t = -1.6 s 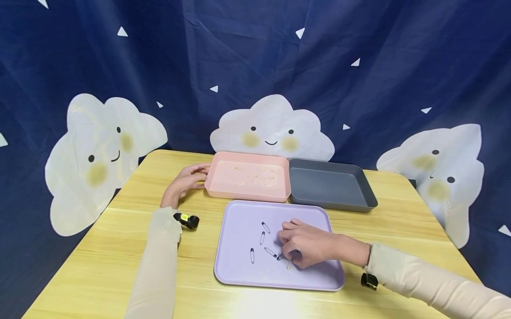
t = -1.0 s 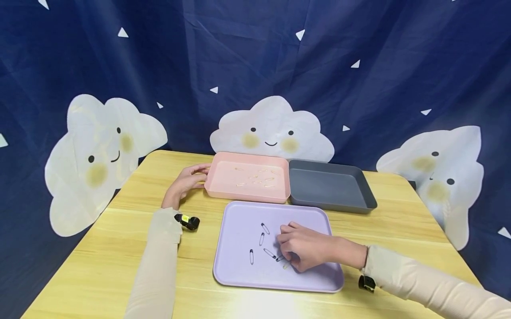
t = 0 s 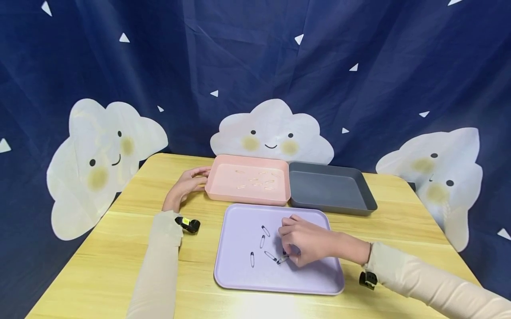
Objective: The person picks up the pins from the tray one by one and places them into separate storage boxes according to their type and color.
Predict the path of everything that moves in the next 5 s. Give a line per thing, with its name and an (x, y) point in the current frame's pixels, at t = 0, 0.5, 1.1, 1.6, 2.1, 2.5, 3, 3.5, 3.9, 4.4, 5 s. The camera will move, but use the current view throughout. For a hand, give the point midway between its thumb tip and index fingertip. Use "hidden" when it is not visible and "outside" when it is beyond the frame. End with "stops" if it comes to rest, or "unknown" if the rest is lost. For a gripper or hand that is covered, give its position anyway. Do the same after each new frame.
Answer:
gold safety pin: (287, 257) (287, 239) (284, 215) (280, 191) (267, 175) (260, 168) (250, 166) (242, 169) (241, 173) stops
right hand: (292, 257) (288, 242) (287, 216) (283, 192) (270, 175) (263, 168) (253, 166) (246, 171) (244, 174) stops

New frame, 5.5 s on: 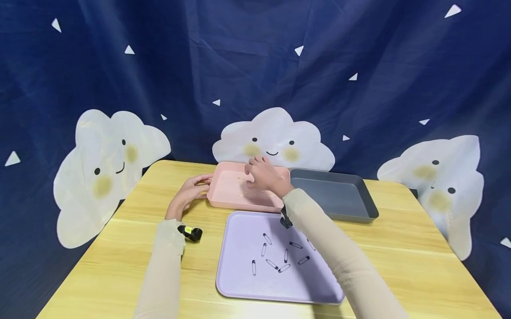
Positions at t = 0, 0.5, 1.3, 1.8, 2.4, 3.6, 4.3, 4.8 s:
left hand: (210, 182) (209, 182) (210, 183) (224, 168) (269, 204) (264, 236) stops
right hand: (247, 179) (260, 174) (342, 174) (379, 179) (374, 190) (372, 198) stops

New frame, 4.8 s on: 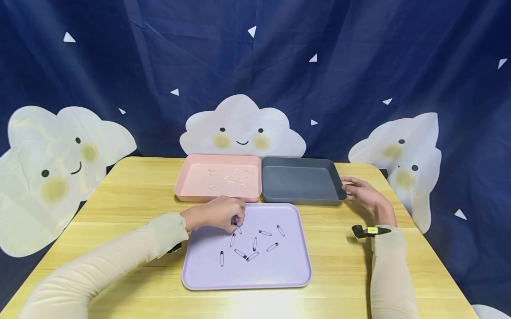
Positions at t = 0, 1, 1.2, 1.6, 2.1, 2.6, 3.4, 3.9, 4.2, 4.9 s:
black safety pin: (239, 229) (240, 226) (240, 226) (243, 223) (255, 201) (267, 181) (285, 173) (287, 176) hidden hidden
left hand: (234, 229) (232, 227) (233, 227) (233, 223) (244, 202) (258, 180) (278, 172) (281, 178) stops

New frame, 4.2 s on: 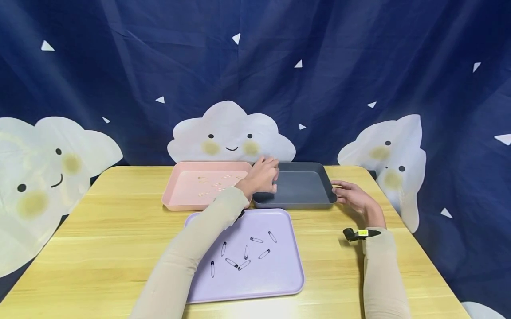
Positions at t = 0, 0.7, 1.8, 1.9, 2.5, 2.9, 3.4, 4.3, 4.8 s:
left hand: (273, 184) (273, 182) (262, 218) (263, 222) (268, 233) stops

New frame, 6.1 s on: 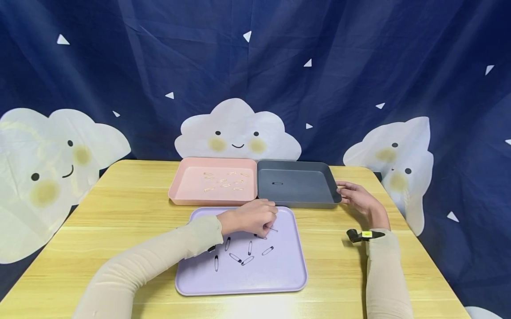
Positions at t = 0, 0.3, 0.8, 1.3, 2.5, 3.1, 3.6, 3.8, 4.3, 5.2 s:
black safety pin: (273, 229) (273, 228) (275, 222) (278, 199) (273, 174) (270, 180) stops
left hand: (264, 230) (264, 229) (266, 222) (270, 197) (265, 174) (269, 172) (270, 173) (270, 174) (270, 178) (265, 217)

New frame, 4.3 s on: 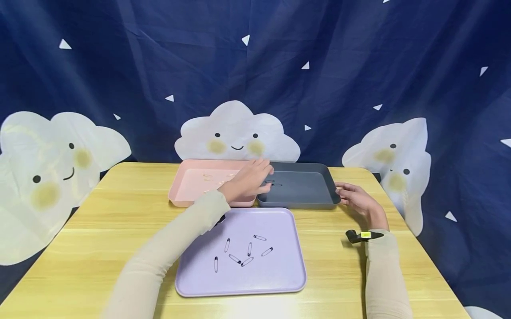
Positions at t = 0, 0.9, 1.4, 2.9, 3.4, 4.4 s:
left hand: (269, 179) (264, 218) (257, 234) stops

